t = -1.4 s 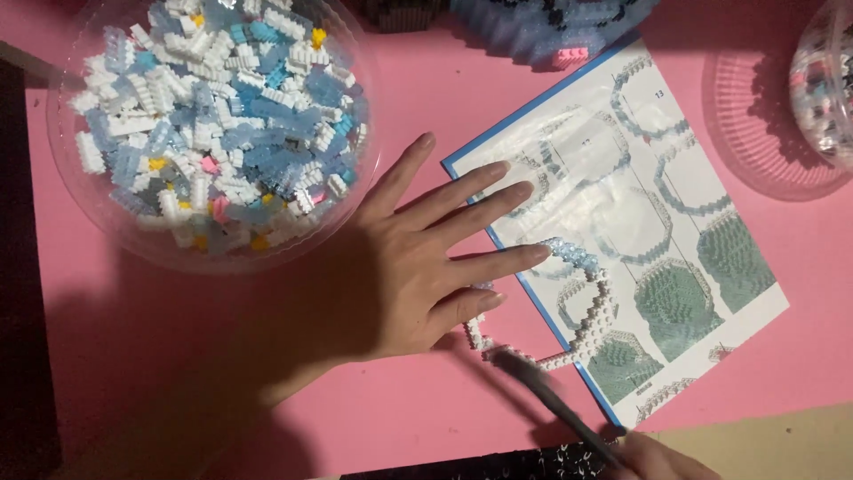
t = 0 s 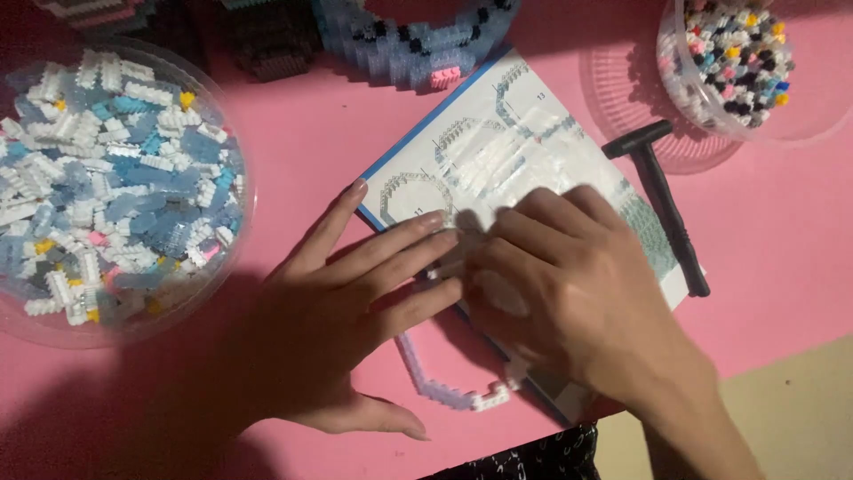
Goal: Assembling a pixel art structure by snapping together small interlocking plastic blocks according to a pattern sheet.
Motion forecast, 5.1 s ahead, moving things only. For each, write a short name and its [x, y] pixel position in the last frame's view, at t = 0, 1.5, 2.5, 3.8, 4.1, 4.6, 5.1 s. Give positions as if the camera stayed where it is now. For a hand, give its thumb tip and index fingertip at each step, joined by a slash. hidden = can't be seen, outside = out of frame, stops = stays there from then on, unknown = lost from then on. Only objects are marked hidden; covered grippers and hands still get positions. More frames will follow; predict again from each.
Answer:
white and pale blue block ring: [467, 333] [450, 294] [446, 288] [446, 294] [448, 311] [447, 359] [446, 349]
left hand: [415, 436]/[457, 287] [484, 354]/[427, 343] [481, 358]/[486, 310] [472, 356]/[492, 295] [469, 378]/[494, 286] [461, 399]/[462, 312] [456, 393]/[453, 305]
right hand: [462, 285]/[472, 265] [555, 334]/[548, 314] [551, 332]/[541, 306] [531, 328]/[532, 312] [530, 347]/[550, 339] [283, 221]/[283, 203] [258, 196]/[271, 192]

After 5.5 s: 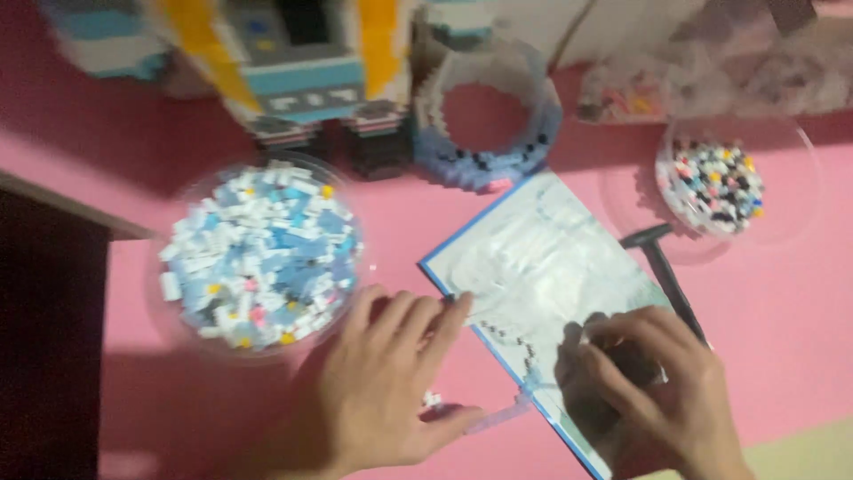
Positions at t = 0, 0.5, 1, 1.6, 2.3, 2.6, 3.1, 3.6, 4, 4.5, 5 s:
white and pale blue block ring: [473, 371] [502, 408] [496, 400] [504, 385] [498, 374] [496, 374] [499, 370] [498, 376] [487, 386] [488, 409] [487, 409]
small white block: [584, 339] [580, 350] [573, 348] [572, 349] [571, 349] [569, 348] [569, 348] [569, 351] [528, 431] [499, 395] [494, 389]
left hand: [479, 406]/[463, 300] [486, 389]/[432, 397] [487, 384]/[485, 344] [486, 354]/[499, 340] [501, 387]/[497, 345] [498, 382]/[494, 345] [495, 375]/[495, 342] [495, 363]/[494, 343] [487, 355]/[471, 353] [492, 371]/[451, 391] [490, 369]/[452, 391]
right hand: [582, 353]/[586, 339] [578, 370]/[588, 348] [573, 363]/[582, 344] [573, 364]/[582, 347] [565, 355]/[580, 348] [563, 354]/[579, 349] [563, 354]/[578, 351] [566, 358]/[577, 350] [524, 428]/[535, 439] [498, 391]/[504, 386] [493, 381]/[499, 381]

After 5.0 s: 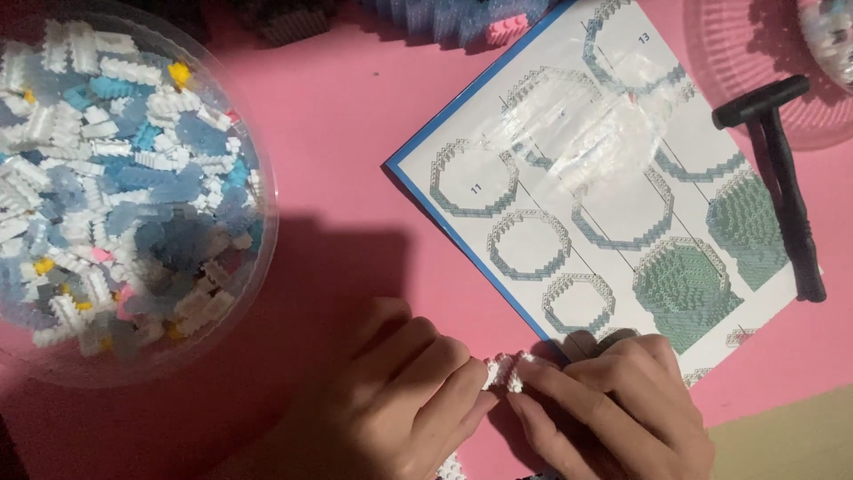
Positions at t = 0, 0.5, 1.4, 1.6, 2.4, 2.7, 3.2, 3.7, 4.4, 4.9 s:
white and pale blue block ring: [504, 420] [493, 418] [485, 420] [483, 420] [477, 417] [469, 417] [469, 419] [466, 415] stops
small white block: [514, 380] [508, 368] [511, 363] [510, 367] [510, 364] [501, 361] [503, 361] [502, 360] stops
left hand: [509, 366]/[451, 398] [496, 372]/[450, 392] [464, 381]/[452, 391] [468, 388]/[448, 393] [471, 444]/[442, 390] [468, 345]/[431, 375] [483, 349]/[430, 373] [451, 336]/[430, 377] [451, 358]/[431, 380] [454, 388]/[436, 374]
right hand: [513, 368]/[522, 368] [503, 368]/[520, 360] [500, 361]/[522, 354] [495, 364]/[521, 359] [501, 369]/[519, 355] [490, 361]/[510, 350] [490, 360]/[510, 354] [487, 362]/[513, 354] [490, 355]/[511, 351] [488, 353]/[509, 349]

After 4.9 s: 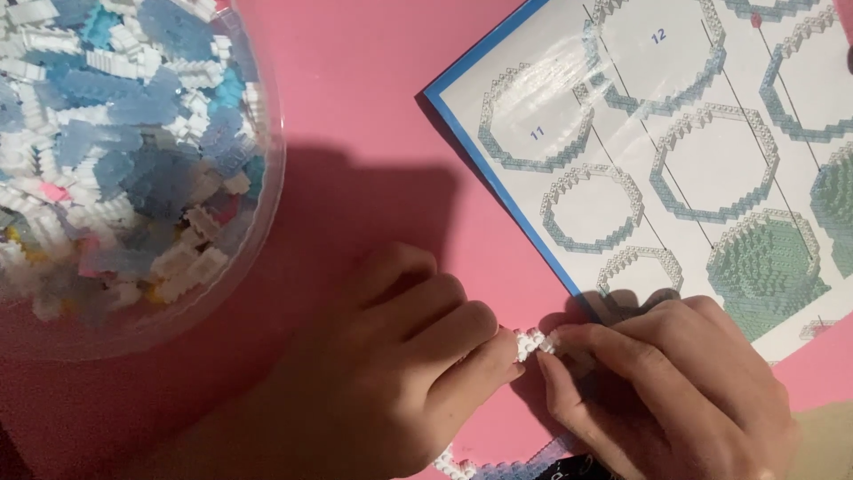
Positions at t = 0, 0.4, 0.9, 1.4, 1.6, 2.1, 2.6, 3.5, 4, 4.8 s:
white and pale blue block ring: [509, 407] [512, 408] [521, 412] [517, 414] [523, 410] [534, 408] [527, 408] [522, 416] [515, 444] [485, 402]
small white block: [545, 343] [549, 344] [563, 346] hidden hidden hidden hidden hidden hidden hidden
left hand: [514, 390]/[476, 361] [527, 405]/[473, 366] [506, 328]/[485, 355] [531, 346]/[562, 328] [537, 353]/[577, 332] [532, 358]/[573, 314] [520, 337]/[546, 326] [501, 347]/[559, 340] [497, 373]/[569, 342] [481, 319]/[541, 301]
right hand: [536, 337]/[561, 334] [554, 329]/[571, 346] [534, 344]/[575, 346] [559, 362]/[591, 343] [571, 355]/[595, 349] [587, 344]/[609, 348] [583, 338]/[604, 346] [585, 343]/[597, 350] [611, 361]/[612, 350] [641, 381]/[617, 355]

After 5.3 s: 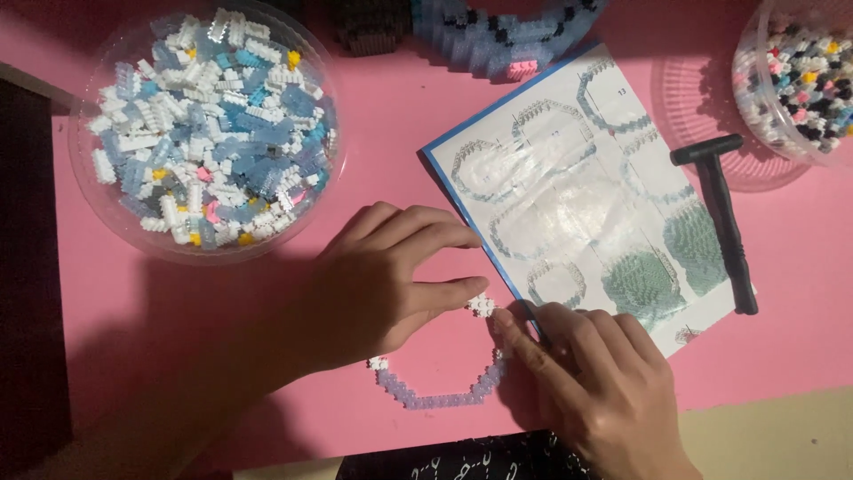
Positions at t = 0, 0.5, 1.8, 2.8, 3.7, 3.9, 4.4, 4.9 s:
white and pale blue block ring: [439, 348] [439, 347] [455, 363] [449, 359] [448, 359] [447, 360] [448, 358] [455, 367]
left hand: [462, 296]/[490, 280] [458, 306]/[482, 279] [484, 324]/[488, 310] [441, 306]/[446, 297] [441, 310]/[445, 302] [444, 314]/[446, 308] [448, 325]/[459, 295] [479, 305]/[481, 308]
right hand: [512, 337]/[495, 311] [534, 336]/[512, 316] [502, 347]/[530, 342] [541, 349]/[514, 351] [540, 354]/[514, 350] [539, 353]/[517, 353] [538, 354]/[514, 347] [506, 339]/[517, 330]

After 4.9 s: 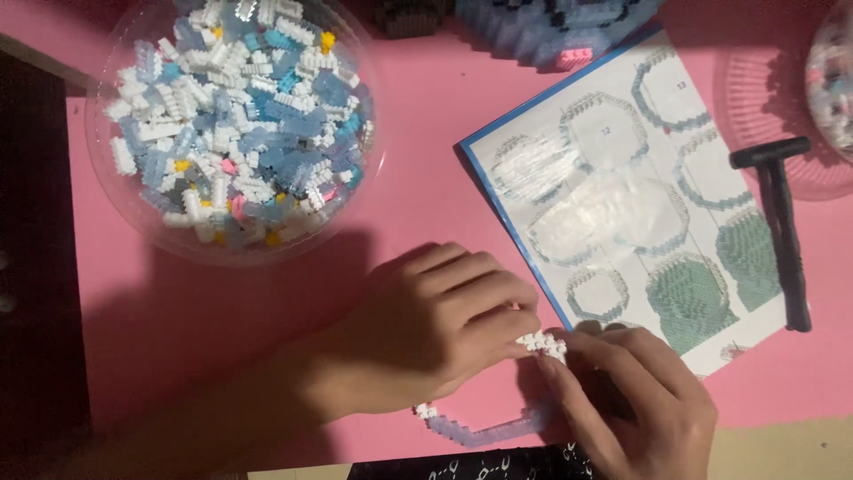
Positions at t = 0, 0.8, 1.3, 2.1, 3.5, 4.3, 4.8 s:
white and pale blue block ring: [490, 383] [479, 400] [481, 390] [487, 390] [491, 395] [486, 385] [479, 384]
small white block: hidden hidden [535, 357] [518, 404] [518, 384] hidden hidden
left hand: [521, 320]/[522, 323] [524, 381]/[518, 378] [520, 357]/[510, 366] [525, 339]/[515, 331] [489, 352]/[505, 329] [488, 331]/[491, 316] [487, 332]/[493, 317]
right hand: [543, 352]/[556, 344] [548, 384]/[546, 393] [552, 362]/[546, 381] [520, 414]/[528, 402] [494, 388]/[524, 374] [497, 372]/[496, 362] [492, 374]/[489, 382]

